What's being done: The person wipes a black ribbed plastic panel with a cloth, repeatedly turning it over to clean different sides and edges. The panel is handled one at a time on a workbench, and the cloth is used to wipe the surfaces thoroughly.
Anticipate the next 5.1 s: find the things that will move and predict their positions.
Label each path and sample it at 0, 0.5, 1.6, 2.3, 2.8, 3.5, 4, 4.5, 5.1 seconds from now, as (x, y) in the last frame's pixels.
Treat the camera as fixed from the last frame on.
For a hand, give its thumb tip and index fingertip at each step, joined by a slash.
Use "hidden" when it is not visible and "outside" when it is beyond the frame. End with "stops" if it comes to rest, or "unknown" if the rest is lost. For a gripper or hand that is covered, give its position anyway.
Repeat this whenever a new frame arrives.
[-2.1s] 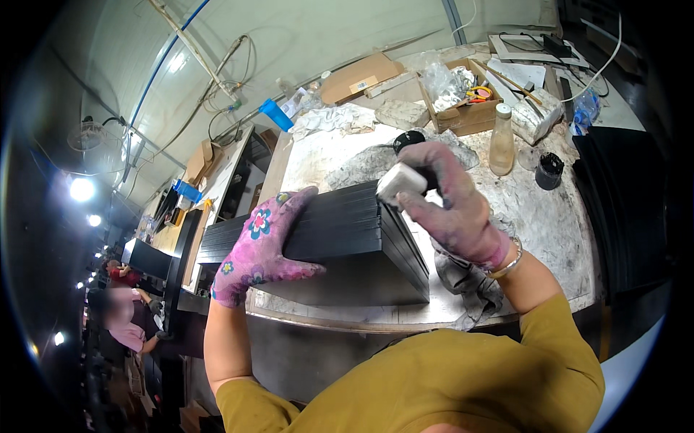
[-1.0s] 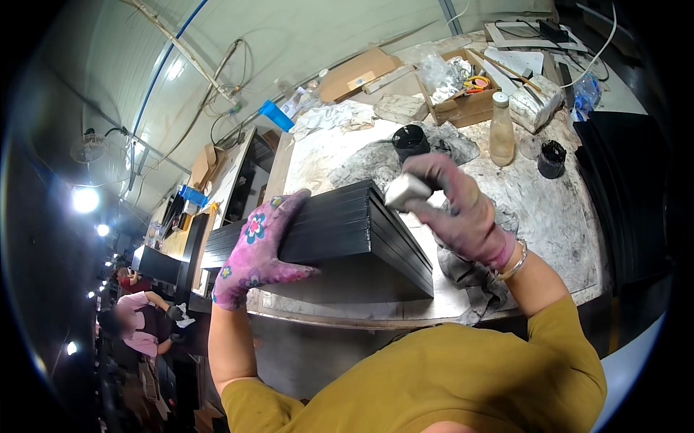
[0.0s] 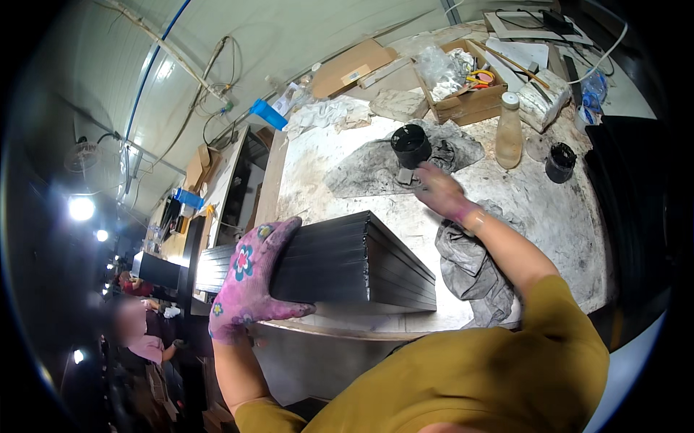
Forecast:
stack of black panels: (331, 271) (321, 277) (322, 288) (324, 281) (322, 299) (334, 256) (332, 252) (324, 251) (338, 264)
stained grey-white wiping cloth: (475, 266) (474, 234) (379, 264) (399, 236) (372, 268) (452, 260) (444, 262) (401, 255) (386, 240)
left hand: (308, 306)/(294, 222) (317, 304)/(297, 223) (312, 305)/(293, 225) (309, 311)/(292, 231) (304, 301)/(289, 216) (300, 302)/(284, 213) (297, 296)/(283, 209) (297, 299)/(282, 211) (294, 308)/(265, 220)
right hand: (417, 194)/(420, 170) (494, 207)/(489, 171) (385, 262)/(352, 242) (411, 229)/(379, 183) (399, 258)/(375, 235) (433, 283)/(413, 270) (405, 281)/(400, 264) (398, 254)/(390, 224) (367, 270)/(370, 241)

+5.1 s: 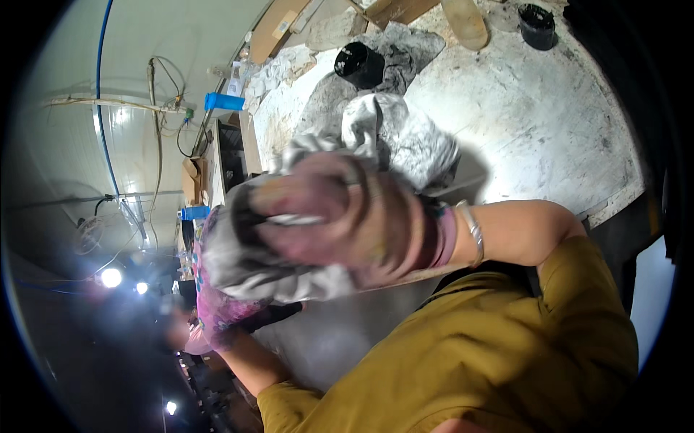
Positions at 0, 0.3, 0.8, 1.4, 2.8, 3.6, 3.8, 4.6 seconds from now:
stack of black panels: (299, 228) (307, 232) (307, 231) (292, 242) (277, 196) (250, 265) (275, 244) (272, 257)
stained grey-white wiping cloth: (336, 184) (447, 172) (446, 186) (467, 151) hidden (239, 331) stops
left hand: (266, 293)/(210, 215) (264, 277)/(214, 207) (258, 280)/(217, 224) (280, 283)/(227, 204) (305, 231)/(315, 206) (228, 273)/(228, 250) (228, 290)/(225, 257) (217, 292)/(216, 256)
right hand: (313, 231)/(293, 200) (420, 207)/(403, 192) (409, 240)/(396, 217) (508, 152)/(488, 125) (227, 241)/(143, 99) (221, 304)/(198, 245) (234, 319)/(194, 204) (337, 291)/(355, 145)

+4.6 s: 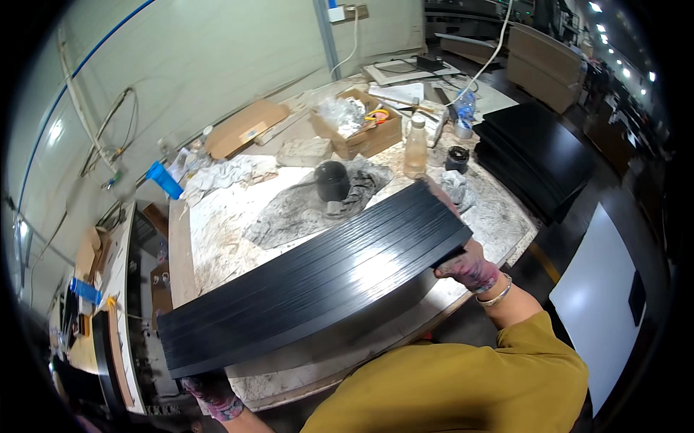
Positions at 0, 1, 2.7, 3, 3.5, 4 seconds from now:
stack of black panels: (325, 292) (307, 292) (334, 286) (310, 297) (361, 290) (305, 273)
stained grey-white wiping cloth: (455, 191) hidden (289, 328) (180, 352) (266, 328) (462, 196)
left hand: (175, 370)/(172, 323) (190, 365)/(179, 316) (204, 333)/(191, 318) (195, 336)/(185, 315) (179, 350)/(182, 324) (163, 356)/(164, 323)
right hand: (426, 282)/(421, 192) (422, 254)/(417, 231) (272, 298)/(243, 298) (172, 322)/(157, 314) (276, 287)/(245, 269) (471, 161)/(455, 135)

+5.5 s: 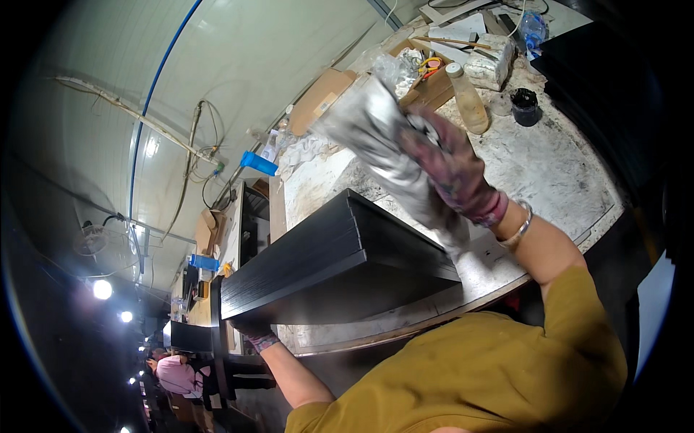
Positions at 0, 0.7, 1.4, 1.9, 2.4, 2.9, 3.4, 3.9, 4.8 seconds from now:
stack of black panels: (336, 265) (343, 261) (282, 312) (282, 310) (370, 244) (342, 267) (428, 213) (304, 282) (330, 273)
stained grey-white wiping cloth: (393, 157) (482, 116) (272, 278) (281, 266) (466, 103) (492, 177) stops
left hand: (224, 311)/(230, 286) (250, 308)/(254, 277) (249, 301)/(237, 283) (264, 319)/(252, 282) (280, 304)/(280, 289) (273, 317)/(274, 297) (313, 298)/(325, 267) (252, 294)/(230, 259) (276, 334)/(275, 303)
right hand: (411, 174)/(393, 146) (468, 93)/(453, 85) (227, 303)/(225, 296) (237, 291)/(229, 287) (456, 136)/(445, 107) (389, 307)/(393, 195) (520, 194)/(503, 92) (230, 298)/(209, 227) (364, 271)/(377, 161)

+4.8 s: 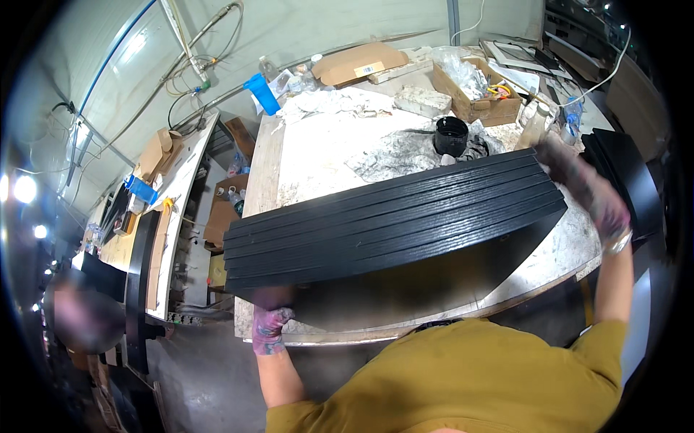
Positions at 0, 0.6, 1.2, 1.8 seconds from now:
stack of black panels: (396, 238) (385, 248) (387, 260) (441, 256)
left hand: (290, 318)/(281, 269) (298, 313)/(295, 299) (259, 286)/(257, 275) (308, 248)/(315, 242)
right hand: (589, 214)/(542, 138) (530, 244)/(522, 213) (477, 280)/(487, 230) (524, 233)/(516, 221)

